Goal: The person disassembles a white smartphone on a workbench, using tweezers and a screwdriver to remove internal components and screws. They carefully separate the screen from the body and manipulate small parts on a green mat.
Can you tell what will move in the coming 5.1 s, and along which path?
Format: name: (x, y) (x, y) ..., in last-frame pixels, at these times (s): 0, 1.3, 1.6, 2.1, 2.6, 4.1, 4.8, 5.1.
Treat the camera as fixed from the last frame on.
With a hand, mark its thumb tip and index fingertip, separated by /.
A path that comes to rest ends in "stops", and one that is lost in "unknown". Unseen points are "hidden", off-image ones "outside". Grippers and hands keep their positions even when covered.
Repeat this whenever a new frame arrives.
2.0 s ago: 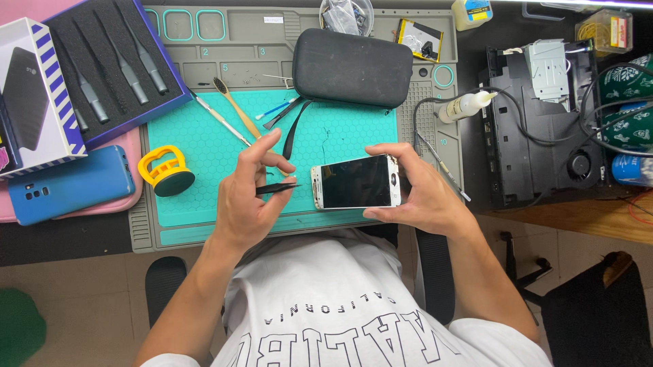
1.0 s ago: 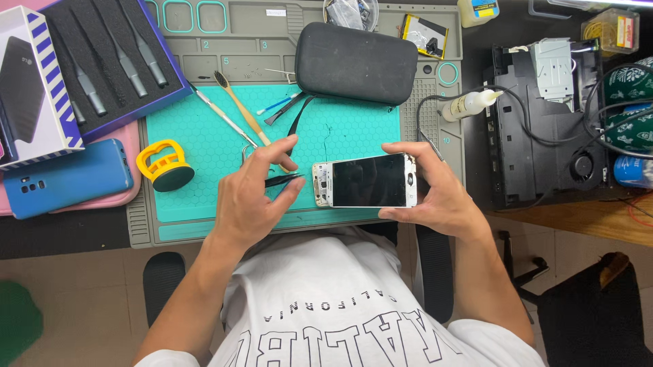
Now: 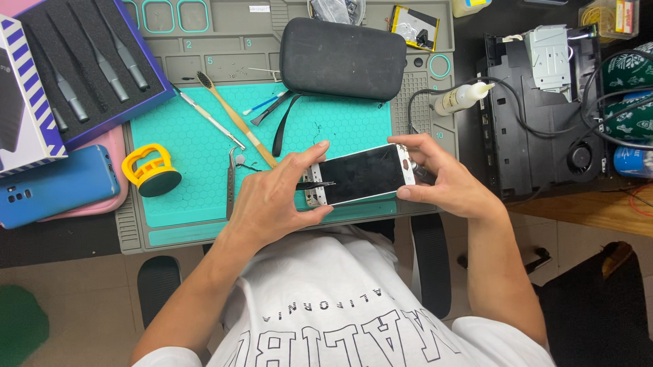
white smartphone: (360, 174) (341, 179) stops
black tweezers: (306, 186) (269, 191) (249, 181) (260, 176) (262, 172) (284, 205) stops
gray precision screwdriver: hidden (422, 164) (368, 148) (324, 143) (322, 151) hidden hidden hidden
left hand: (323, 210)/(327, 145) (296, 190)/(291, 156) (275, 170)/(276, 154) (273, 170)/(276, 164) (279, 172)/(271, 161) (297, 201)/(288, 201) stops
right hand: (394, 192)/(391, 136) (409, 164)/(395, 146) (362, 149)/(349, 147) (307, 149)/(313, 139) (303, 155)/(315, 148) (292, 174)/(310, 159) (301, 153)/(309, 158) (304, 149)/(310, 151)

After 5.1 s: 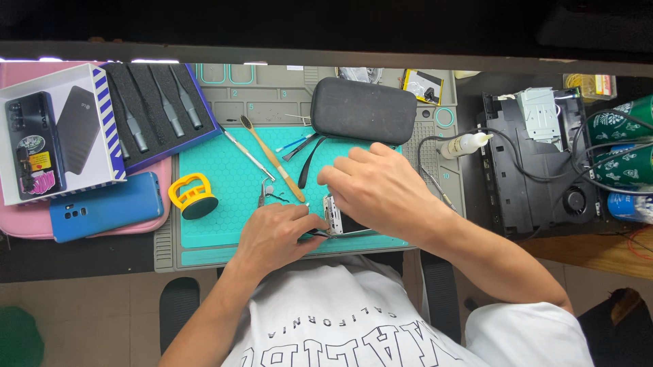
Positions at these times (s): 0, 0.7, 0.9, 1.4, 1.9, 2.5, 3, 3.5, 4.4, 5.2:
right hand: (333, 184)/(339, 186) (337, 208)/(333, 189) (335, 190)/(336, 188) (333, 182)/(343, 184) (334, 195)/(339, 194) (343, 199)/(338, 185) (335, 189)/(340, 187) stops

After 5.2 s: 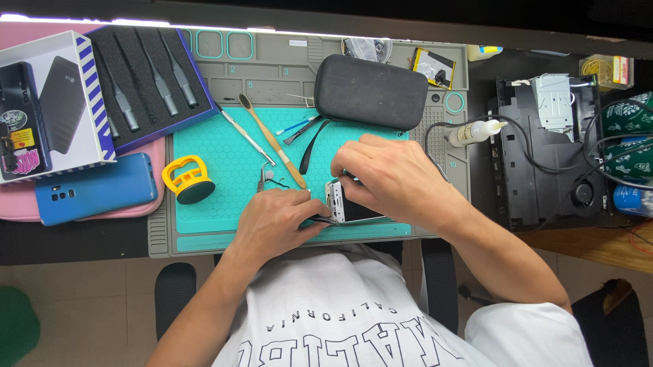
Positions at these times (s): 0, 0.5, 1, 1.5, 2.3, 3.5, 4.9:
black tweezers: (314, 218) (315, 217) (314, 217) (314, 218) (314, 219) (302, 212) (249, 119)
gray precision screwdriver: (348, 175) (348, 175) (348, 174) (348, 175) (349, 174) (356, 164) (343, 113)
left hand: (323, 221)/(317, 214) (324, 221)/(318, 214) (323, 221)/(316, 215) (323, 221)/(318, 214) (322, 221)/(318, 215) (316, 216)/(314, 200) (251, 119)/(256, 108)
right hand: (342, 177)/(347, 178) (342, 178)/(347, 177) (343, 177)/(346, 178) (343, 179)/(347, 178) (344, 176)/(346, 176) (355, 158)/(353, 159) (350, 117)/(354, 114)

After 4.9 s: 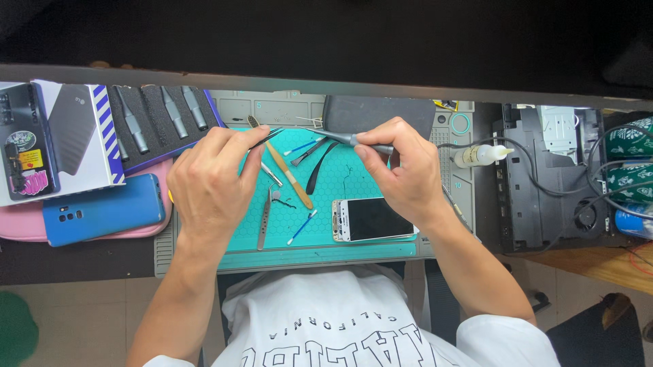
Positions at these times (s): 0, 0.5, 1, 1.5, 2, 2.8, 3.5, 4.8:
black tweezers: (257, 143) (264, 128) (268, 121) (281, 159) (309, 203) (306, 208) (306, 208) (300, 212)
gray precision screwdriver: (351, 140) (333, 132) (330, 128) (356, 142) (384, 199) hidden hidden hidden
left hand: (258, 143)/(264, 133) (264, 127)/(270, 121) (259, 128)/(266, 120) (282, 162)/(287, 154) (309, 205)/(315, 196) (306, 205)/(312, 203) (305, 206)/(311, 202) (289, 206)/(314, 199)
right hand: (358, 144)/(362, 142) (341, 135)/(338, 136) (334, 129)/(332, 133) (358, 145)/(359, 148) (378, 197)/(381, 198) (350, 234)/(359, 233) (348, 235)/(361, 236) (349, 259)/(346, 242)

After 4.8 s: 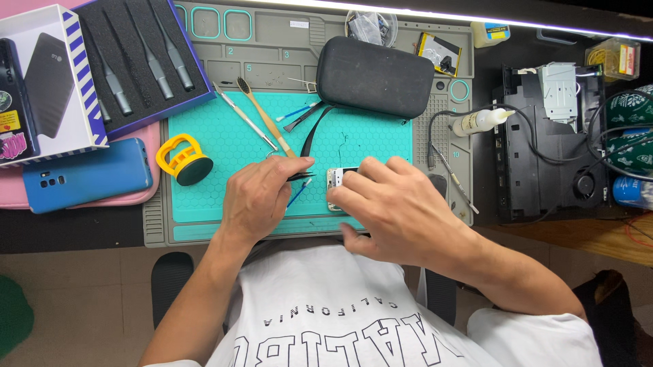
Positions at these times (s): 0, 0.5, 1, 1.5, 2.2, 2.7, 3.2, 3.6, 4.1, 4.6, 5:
left hand: (283, 171)/(309, 164) (289, 171)/(318, 166) (290, 173)/(317, 168) (294, 174)/(319, 167) stops
right hand: (345, 223)/(342, 204) (342, 205)/(342, 206) (329, 222)/(347, 211) (349, 219)/(348, 207) (344, 202)/(347, 201) (347, 198)/(354, 198) (340, 209)/(352, 196) (345, 204)/(351, 202) (347, 199)/(355, 201) (339, 218)/(347, 202) (355, 211)/(348, 207)

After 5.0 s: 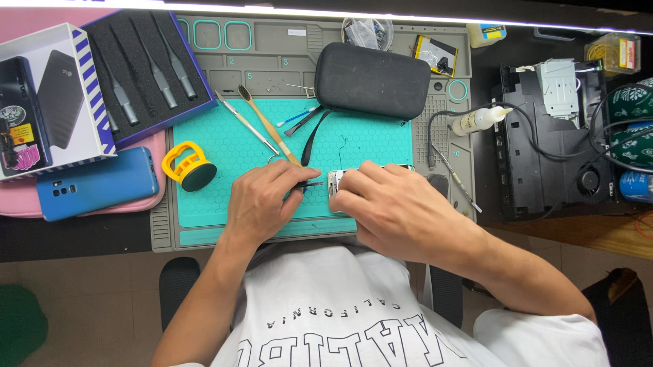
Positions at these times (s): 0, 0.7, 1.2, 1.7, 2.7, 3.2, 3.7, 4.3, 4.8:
black tweezers: (302, 185) (301, 183) (301, 184) (301, 184) (262, 92) (260, 90) (256, 88) (273, 87) (268, 87)
gray precision screwdriver: hidden hidden hidden hidden (339, 114) (333, 116) (329, 116) stops
left hand: (298, 180)/(316, 175) (298, 178)/(315, 174) (297, 178)/(315, 175) (297, 179)/(316, 174) (263, 99)/(251, 92) (269, 89)/(268, 86) (251, 91)/(253, 89) (266, 95)/(267, 94) (261, 93)/(262, 93)
right hand: (354, 211)/(347, 207) (344, 213)/(350, 201) (345, 218)/(349, 203) (347, 200)/(355, 202) (338, 127)/(342, 130) (324, 122)/(330, 126) (323, 119)/(326, 124) stops

